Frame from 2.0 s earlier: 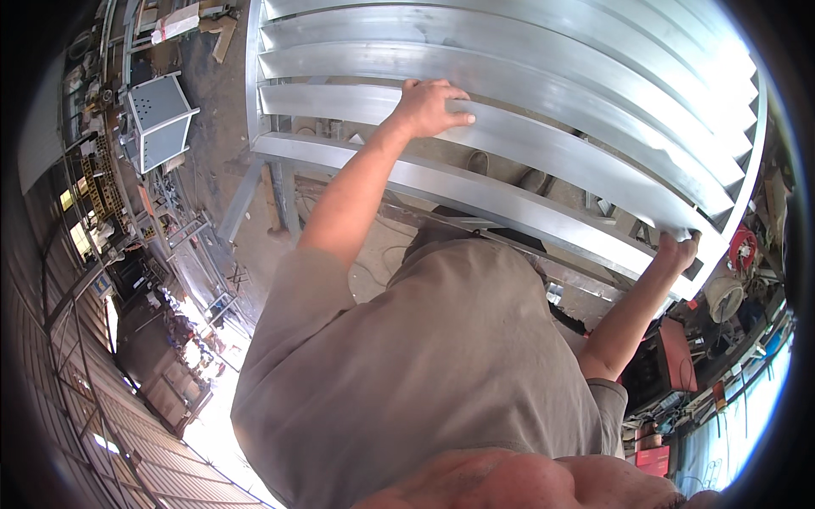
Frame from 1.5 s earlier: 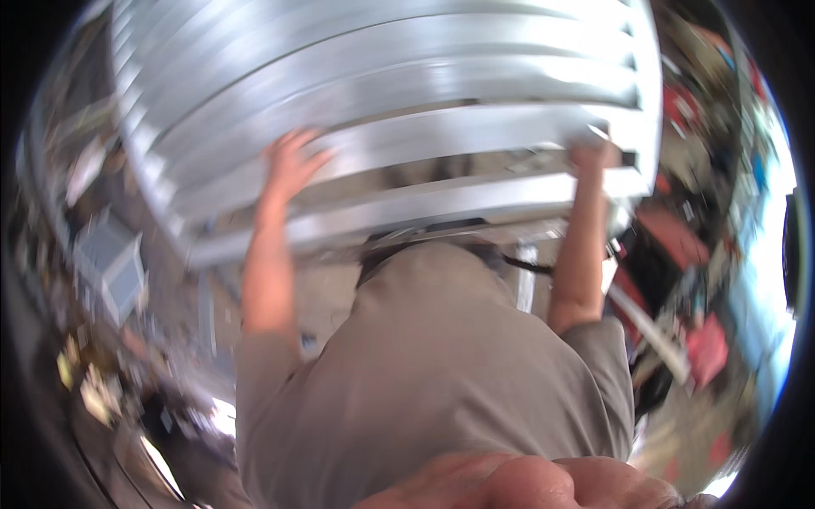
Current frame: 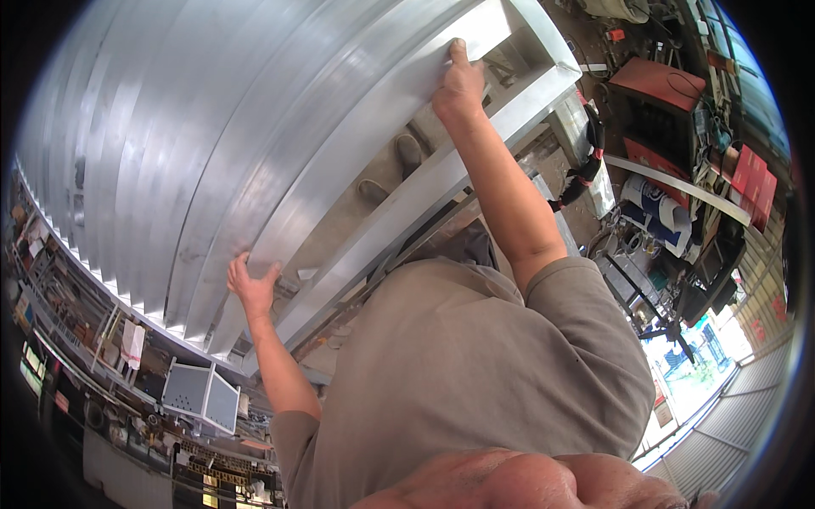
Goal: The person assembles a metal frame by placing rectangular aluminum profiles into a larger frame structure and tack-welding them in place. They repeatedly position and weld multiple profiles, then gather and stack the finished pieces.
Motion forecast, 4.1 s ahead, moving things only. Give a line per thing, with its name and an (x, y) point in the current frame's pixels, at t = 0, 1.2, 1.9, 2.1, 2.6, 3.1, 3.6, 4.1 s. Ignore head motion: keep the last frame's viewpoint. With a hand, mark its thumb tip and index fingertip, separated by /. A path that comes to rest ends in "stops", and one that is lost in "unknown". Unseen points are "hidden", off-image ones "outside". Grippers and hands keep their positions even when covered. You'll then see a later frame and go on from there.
aluminum louver slat: (334, 159) (334, 160) (333, 162) (332, 162) (333, 162) (333, 164) (345, 138) (358, 129)
left hand: (277, 266)/(248, 254) (279, 264)/(248, 252) (290, 256)/(257, 235) (289, 255)/(257, 235) (288, 255)/(256, 234) (288, 253)/(257, 234) (283, 252)/(254, 234) (279, 263)/(251, 241)
right hand: (458, 40)/(460, 42) (461, 45)/(460, 41) (464, 42)/(463, 43) (463, 41)/(462, 42) (464, 45)/(458, 38) (460, 42)/(455, 41) (613, 97)/(613, 92) (551, 77)/(559, 76)

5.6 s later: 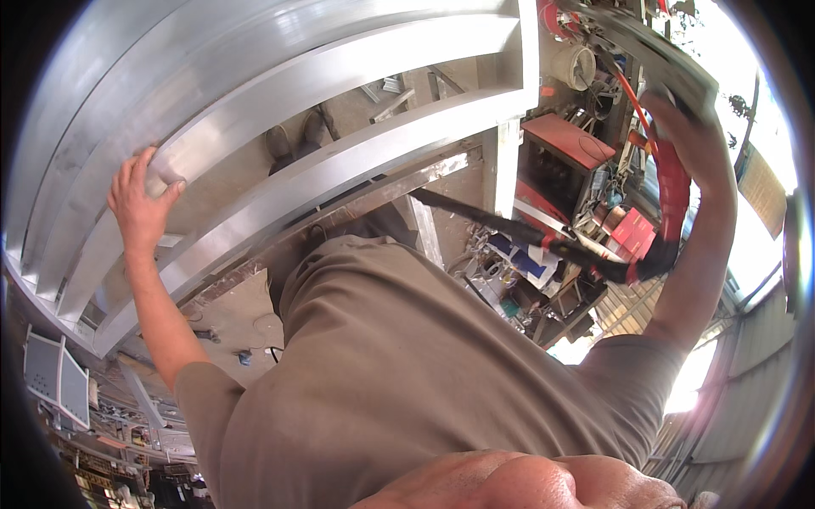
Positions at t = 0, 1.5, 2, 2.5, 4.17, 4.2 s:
aluminum louver slat: (280, 92) (294, 106) (295, 108) (297, 108) (215, 31) (215, 31)
welding gun with red-wrapped handle: (656, 76) (575, 12) (572, 6) (578, 8) (518, 115) (518, 115)
left hand: (171, 186)/(151, 149) (172, 191)/(153, 151) (173, 191)/(153, 150) (173, 190)/(154, 150) (243, 298)/(226, 296) (242, 298)/(225, 297)
right hand: (649, 98)/(652, 93) (566, 30)/(577, 31) (561, 28)/(571, 28) (564, 30)/(574, 29) (507, 87)/(501, 86) (507, 87)/(501, 87)

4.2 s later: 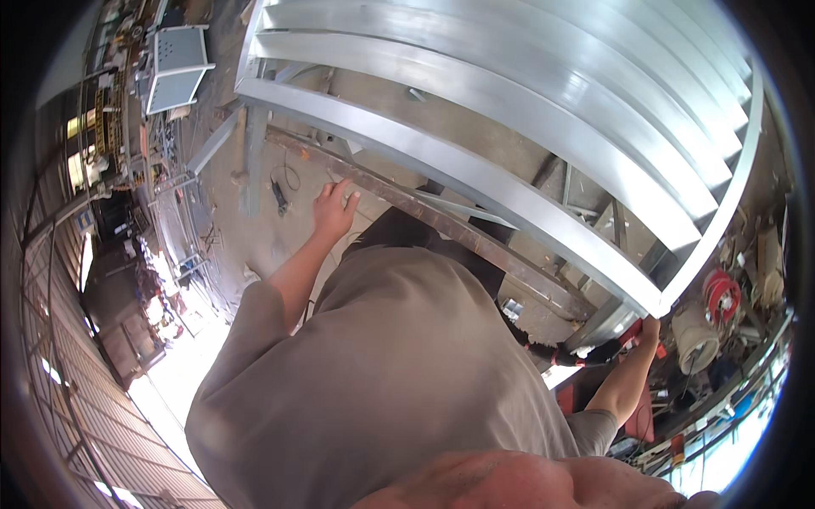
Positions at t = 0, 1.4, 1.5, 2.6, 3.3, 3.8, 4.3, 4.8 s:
rectangular aluminum profile: (213, 143) (172, 157) (165, 165) (277, 29) (467, 62) (131, 14) (108, 105) (410, 168)
left hand: (356, 195)/(349, 180) (156, 235)/(159, 228) (160, 254)/(162, 247) (166, 152)/(173, 138) (194, 85)/(222, 71) unknown
right hand: (647, 304)/(643, 301) (300, 170)/(308, 156) (265, 160)/(270, 145) (167, 110)/(172, 43) (612, 190)/(642, 114) (356, 86)/(340, 38) unknown

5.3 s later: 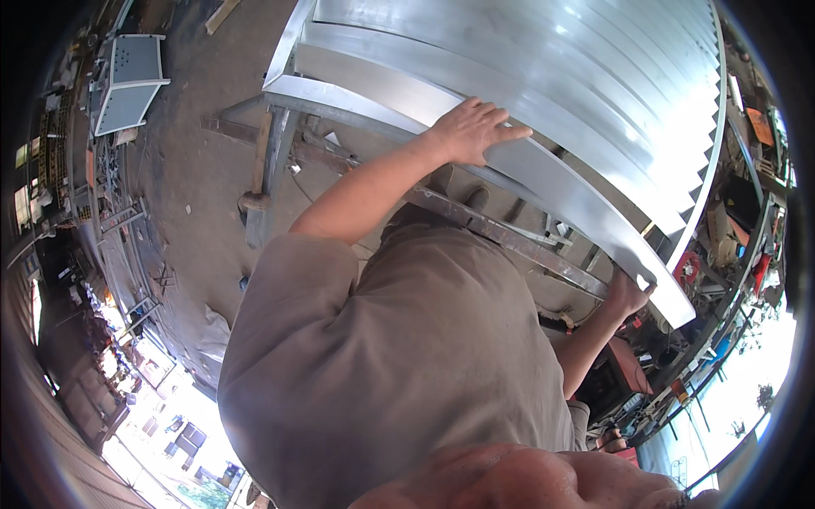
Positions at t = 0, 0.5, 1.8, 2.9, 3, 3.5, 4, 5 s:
rectangular aluminum profile: (522, 155) (520, 166) (572, 170) (579, 169) (580, 167) (585, 166) (571, 166) (619, 177)
left hand: (486, 156)/(529, 132) (493, 137)/(510, 108) (482, 123)/(492, 100) (461, 110)/(465, 86) (455, 107)/(458, 81) (451, 103)/(454, 82) (446, 99)/(447, 83) (506, 100)/(500, 72)
right hand: (656, 281)/(646, 257) (612, 223)/(619, 221) (629, 197)/(639, 200) (629, 186)/(631, 196) (629, 185)/(630, 195) (627, 183)/(629, 195) (625, 182)/(630, 190) (671, 216)/(683, 221)

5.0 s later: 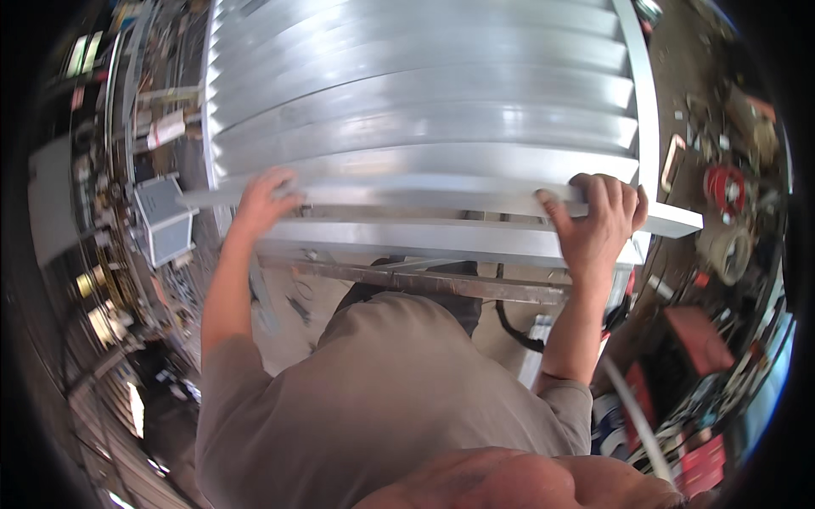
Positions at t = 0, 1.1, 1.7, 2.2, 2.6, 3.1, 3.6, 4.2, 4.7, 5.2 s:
rectangular aluminum profile: (427, 193) (440, 93) (265, 276) (253, 370) (231, 345) (178, 272) (124, 164) (126, 36) outside outside
left hand: (296, 199)/(288, 175) (366, 300)/(364, 285) (320, 363)/(320, 349) (253, 372)/(254, 363) (226, 364)/(227, 359) (184, 280)/(187, 274) (186, 226)/(190, 228) (164, 105)/(169, 105) (164, 72)/(166, 73) (169, 18)/(172, 18)
right hand: (539, 192)/(576, 181) (527, 90)/(559, 94) (311, 317)/(328, 307) (249, 357)/(248, 348) (216, 356)/(215, 347) (166, 277)/(171, 273) (123, 167)/(125, 166) (121, 39)/(126, 30) outside outside

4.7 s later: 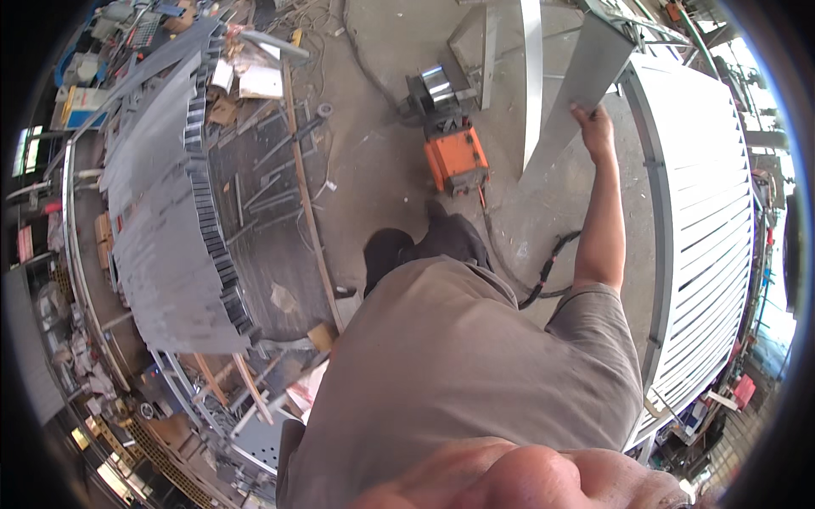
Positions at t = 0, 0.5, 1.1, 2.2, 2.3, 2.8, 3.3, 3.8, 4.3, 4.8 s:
rectangular aluminum profile: (579, 95) (527, 40) (508, 28) hidden hidden hidden hidden hidden hidden hidden
left hand: (349, 325)/(346, 323) (275, 164)/(278, 165) (287, 41)/(287, 45) outside outside outside outside (634, 17)/(629, 17) (636, 22)/(631, 23) (643, 15)/(638, 19)
right hand: (572, 105)/(580, 104) (524, 51)/(528, 48) (511, 32)/(512, 33) outside outside outside (635, 2)/(631, 6) (632, 34)/(627, 38) (633, 26)/(632, 35) (638, 21)/(631, 23)

